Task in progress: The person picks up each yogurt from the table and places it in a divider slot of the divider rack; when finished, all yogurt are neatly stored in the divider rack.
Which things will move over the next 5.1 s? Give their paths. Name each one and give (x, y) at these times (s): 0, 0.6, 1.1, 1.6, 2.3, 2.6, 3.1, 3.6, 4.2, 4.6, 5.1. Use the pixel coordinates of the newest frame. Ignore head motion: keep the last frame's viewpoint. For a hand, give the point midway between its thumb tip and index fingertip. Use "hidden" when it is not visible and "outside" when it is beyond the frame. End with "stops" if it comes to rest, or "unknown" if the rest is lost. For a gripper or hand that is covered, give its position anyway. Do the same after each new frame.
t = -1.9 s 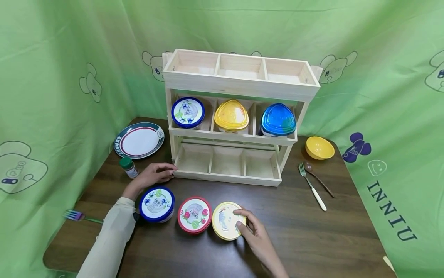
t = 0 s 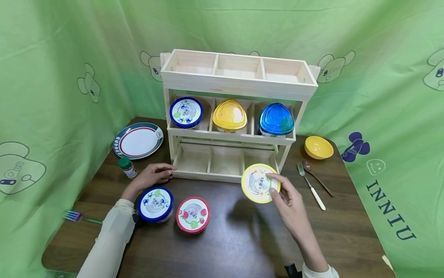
round yogurt cup with yellow-rimmed lid: (261, 183) (263, 166) (263, 162) stops
round yogurt cup with red-rimmed lid: (193, 215) (193, 215) (193, 215) (193, 215) (193, 215) (193, 215) (193, 215) (193, 215) (193, 218) (222, 217) (255, 200)
right hand: (272, 183) (276, 166) (275, 163) (271, 161) (290, 173) (285, 191) (245, 202) (203, 214) (203, 218) (230, 218) (267, 203)

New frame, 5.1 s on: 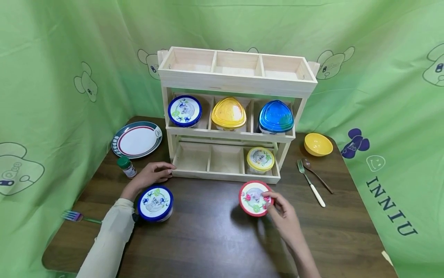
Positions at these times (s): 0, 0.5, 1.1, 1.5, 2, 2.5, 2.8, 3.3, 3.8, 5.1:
round yogurt cup with red-rimmed lid: (255, 198) (261, 181) (233, 169) (229, 160) (227, 156) (230, 159) stops
right hand: (267, 201) (273, 183) (244, 171) (238, 161) (237, 157) (237, 159) (241, 158) (272, 158) (258, 191) (161, 207)

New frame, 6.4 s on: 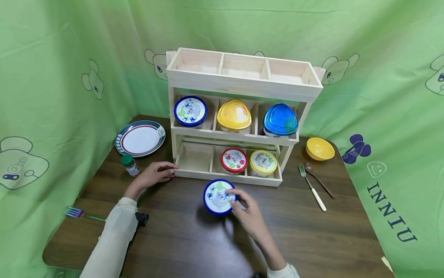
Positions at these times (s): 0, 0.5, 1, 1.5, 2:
round yogurt cup with blue-rimmed lid: (221, 197) (227, 178) (201, 174) (192, 162) (192, 153)
right hand: (230, 199) (237, 179) (213, 174) (201, 162) (200, 154)

